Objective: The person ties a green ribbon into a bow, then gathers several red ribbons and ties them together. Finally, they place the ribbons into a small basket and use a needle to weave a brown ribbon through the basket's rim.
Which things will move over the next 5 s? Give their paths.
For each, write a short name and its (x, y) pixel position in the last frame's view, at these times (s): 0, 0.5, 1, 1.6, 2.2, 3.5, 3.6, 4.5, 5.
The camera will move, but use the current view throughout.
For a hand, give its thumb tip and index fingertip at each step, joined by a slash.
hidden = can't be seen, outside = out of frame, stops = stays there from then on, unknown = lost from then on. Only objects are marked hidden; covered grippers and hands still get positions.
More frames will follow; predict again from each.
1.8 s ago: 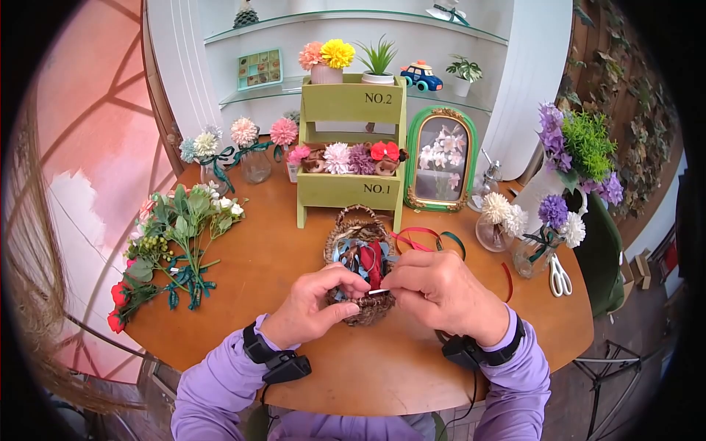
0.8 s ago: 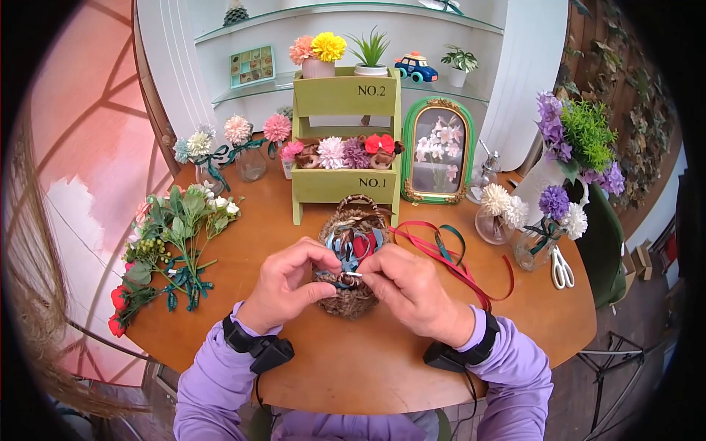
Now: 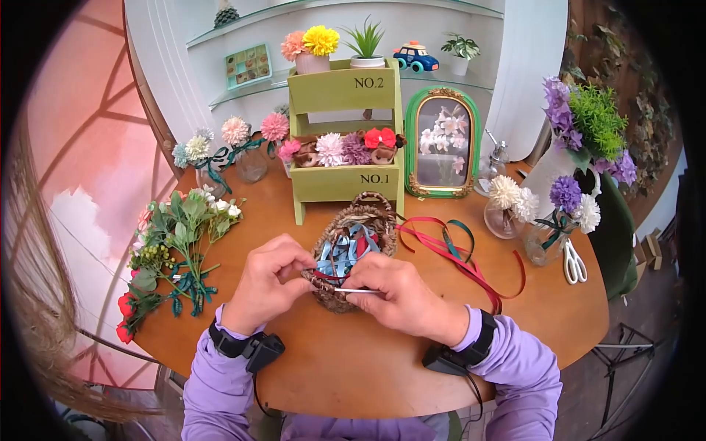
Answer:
small woven basket: (354, 256) (363, 257) (372, 256) (380, 255) (380, 256) (370, 255) (370, 255) (367, 253) (368, 260)
white needle: (355, 290) (347, 269) (340, 278) (350, 244) (356, 239) (347, 269) (347, 265) (344, 314) (371, 286)
left hand: (308, 284)/(314, 267) (304, 262)/(305, 253) (318, 295)/(313, 296) (333, 282)/(341, 276) (342, 286)/(344, 278) (321, 286)/(326, 282) (328, 287)/(329, 282) (329, 293)/(329, 290) (335, 290)/(333, 287)
right hand: (352, 299)/(348, 288) (346, 277)/(339, 261) (341, 289)/(329, 270) (347, 262)/(346, 248) (354, 251)/(353, 244) (344, 280)/(348, 283) (347, 276)/(351, 279) (356, 289)/(350, 282) (359, 282)/(357, 278)

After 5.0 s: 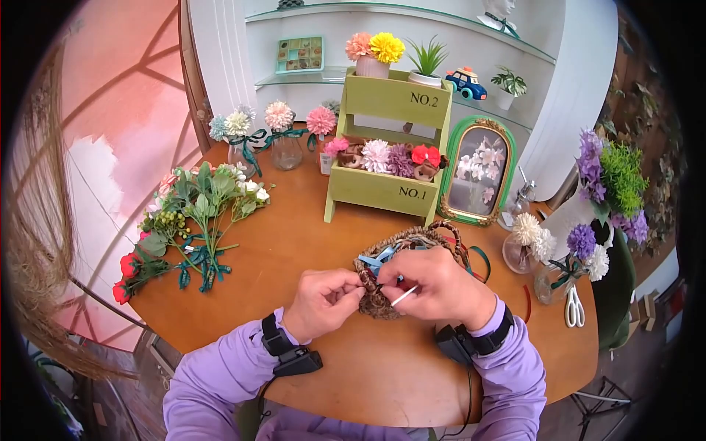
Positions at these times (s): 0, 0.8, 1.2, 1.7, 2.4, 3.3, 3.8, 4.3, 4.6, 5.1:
white needle: (404, 295) (413, 255) (394, 288) (406, 269) (421, 243) (393, 273) (396, 262) (422, 251) (394, 269) (407, 251)
brown ribbon: hidden (373, 272) (366, 286) (373, 277) (384, 263) (369, 320) (377, 322) (380, 321) (378, 320) (345, 273)
left hand: (362, 292)/(361, 290) (361, 284)/(360, 282) (355, 291)/(358, 290) (355, 290)/(357, 289) (358, 286)/(359, 280) (353, 287)/(350, 288) (350, 269)/(348, 270) (338, 255)/(341, 258) (358, 284)/(353, 275) (321, 257)/(321, 255)
right hand: (393, 289)/(392, 286) (391, 266)/(387, 268) (379, 289)/(378, 277) (417, 273)/(415, 272) (401, 251)/(404, 236) (381, 270)/(377, 260) (379, 268)/(390, 261) (391, 256)/(394, 259) (381, 295)/(391, 280) (387, 258)/(394, 263)

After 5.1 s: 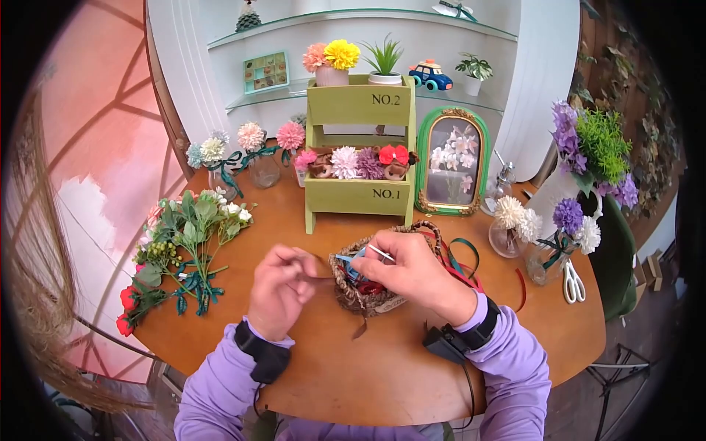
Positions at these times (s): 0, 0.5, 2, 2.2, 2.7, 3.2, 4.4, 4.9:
white needle: (381, 252) (367, 257) (359, 276) (357, 273) (362, 283) hidden (446, 227) (443, 193)
brown ribbon: (322, 281) (330, 312) (337, 316) (332, 302) (339, 307) (427, 326) (401, 345) (401, 345)
brown ribbon with lettering: hidden hidden hidden hidden hidden hidden (398, 251) (387, 238)
left hand: (296, 269)/(296, 267) (283, 245)/(283, 245) (337, 294)/(333, 289) (328, 286)/(324, 280) (331, 282)/(322, 280) (323, 277)/(315, 272) (366, 354)/(377, 351) (354, 331)/(362, 330)
right hand: (360, 262)/(370, 266) (364, 269)/(365, 251) (357, 301)/(360, 283) (355, 301)/(364, 283) (368, 294)/(371, 292) (438, 211)/(424, 215) (433, 248)/(433, 238) (420, 204)/(420, 205)

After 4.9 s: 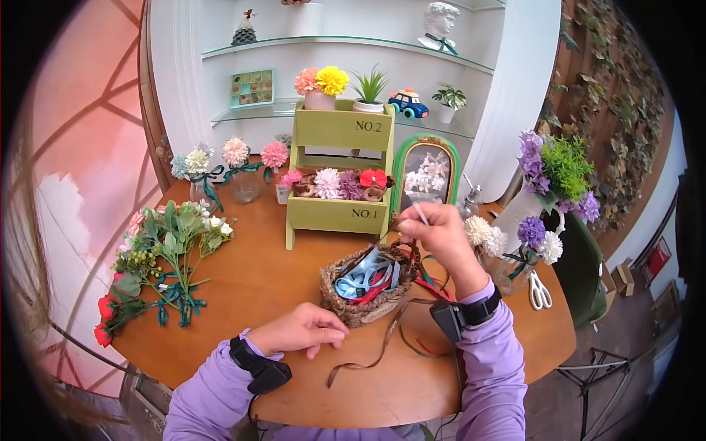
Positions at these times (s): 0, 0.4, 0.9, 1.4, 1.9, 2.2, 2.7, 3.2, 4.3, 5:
white needle: (420, 214) (459, 223) (485, 234) (426, 259) (468, 225) (476, 232) (489, 243) (475, 239) (344, 358) (390, 315)
brown ribbon: (381, 354) (381, 354) (381, 354) (381, 354) (381, 354) (381, 354) (381, 354) (381, 354) (402, 319) (349, 327)
brown ribbon with lettering: (370, 252) (412, 237) (398, 253) (387, 331) (381, 334) (382, 333) (379, 334) (378, 334) (425, 316) (349, 315)
dark brown ribbon with lettering: hidden hidden hidden (406, 265) (425, 233) (456, 228) (467, 281) (434, 277) stops
left hand: (341, 337)/(346, 337) (325, 281)/(332, 271) (320, 251)/(329, 276) (324, 328)/(324, 332) (326, 332)/(323, 334) (326, 328)/(323, 332) (323, 320)/(319, 328) (334, 324)/(329, 334) (345, 336)/(348, 345) (315, 311)/(315, 318)
right hand: (400, 223)/(400, 224) (432, 232)/(420, 231) (462, 247)/(460, 247) (424, 277)/(417, 259) (447, 227)/(451, 233) (488, 216)/(485, 217) (458, 250)/(461, 251) (460, 244)/(458, 235) (345, 363)/(346, 355) (375, 333)/(381, 335)

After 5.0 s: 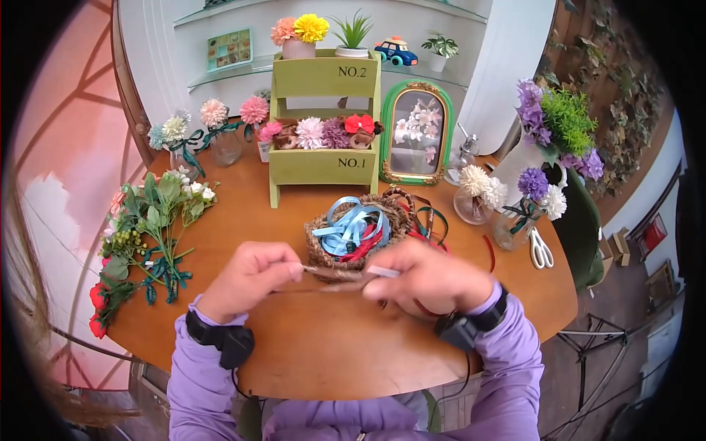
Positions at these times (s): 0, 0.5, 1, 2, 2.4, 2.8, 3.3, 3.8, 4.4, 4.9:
white needle: (383, 271) (479, 215) (457, 202) (527, 161) (437, 205) (436, 201) (466, 173) (339, 281) (332, 279) (331, 293)
brown ribbon: (336, 287) (359, 282) (357, 287) (347, 288) (349, 288) (349, 288) (348, 289) (306, 313) (330, 320) (333, 326)
brown ribbon with lettering: (336, 273) (388, 255) (385, 270) (377, 273) (386, 271) (385, 270) (382, 267) (418, 255) stops
dark brown ribbon with lettering: (429, 220) (429, 220) (429, 220) (429, 220) (426, 239) (425, 237) (445, 208) (350, 333) (311, 316) (316, 337)
left hand: (298, 270)/(299, 279) (303, 276)/(300, 288) (302, 280)/(297, 290) (299, 279)/(296, 289) (294, 282)/(290, 291) (293, 285)/(293, 292) (302, 285)/(300, 293) (308, 283)/(306, 296) (306, 277)/(304, 290) (313, 282)/(309, 299)
right hand: (367, 293)/(374, 295) (469, 234)/(471, 240) (455, 214)/(457, 216) (506, 170)/(503, 176) (433, 217)/(436, 224) (431, 211)/(436, 223) (445, 179)/(447, 182) (314, 311)/(311, 313) (310, 284)/(307, 287) (331, 295)/(329, 287)

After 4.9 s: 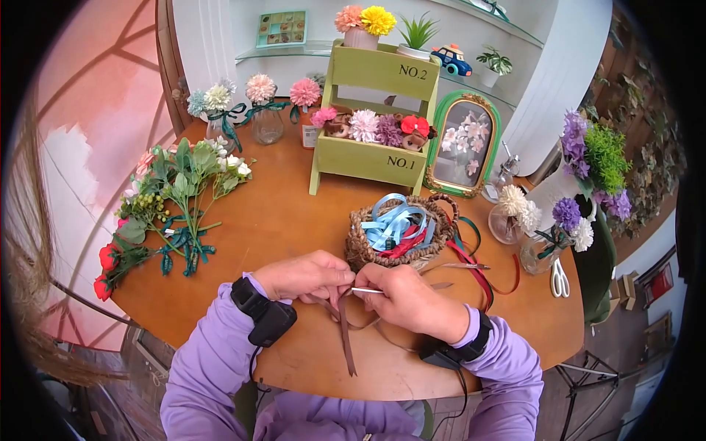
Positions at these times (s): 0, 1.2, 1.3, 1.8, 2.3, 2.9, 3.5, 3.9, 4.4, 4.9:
small woven basket: (398, 233) (398, 233) (398, 233) (398, 233) (398, 233) (398, 233) (400, 235) (398, 255) stops
white needle: (367, 291) (425, 289) (454, 270) (503, 229) (397, 311) (443, 268) (482, 209) (457, 205) (462, 204) (472, 200)
brown ribbon: (363, 325) (356, 312) (367, 311) (377, 323) (363, 327) (406, 319) (442, 303) stops
brown ribbon with lettering: (456, 265) (364, 270) (382, 267) (418, 278) (435, 277) (392, 291) (434, 276) stops
dark brown ribbon with lettering: (344, 334) (370, 275) (388, 272) (402, 287) (406, 285) (424, 303) (437, 288) stops
long red ribbon: (470, 262) (470, 262) (470, 262) (470, 262) (470, 262) (457, 239) (483, 260) (452, 228) (449, 233) (460, 242)
dark green ribbon: (469, 228) (469, 228) (469, 228) (469, 228) (469, 228) (469, 228) (472, 245) hidden hidden hidden
left hand: (350, 277)/(343, 294) (315, 262)/(331, 265) (316, 264)/(332, 268) (338, 269)/(349, 273) (352, 268)/(358, 271) (353, 266)/(353, 272) (352, 263)/(349, 240) (332, 255)/(345, 252) stops
right hand: (367, 294)/(366, 285) (423, 305)/(428, 308) (450, 287)/(451, 295) (495, 250)/(501, 237) (397, 321)/(394, 305) (450, 285)/(450, 270) (468, 214)/(467, 224) (445, 214)/(445, 220) (441, 214)/(437, 217) (454, 203)/(453, 204)

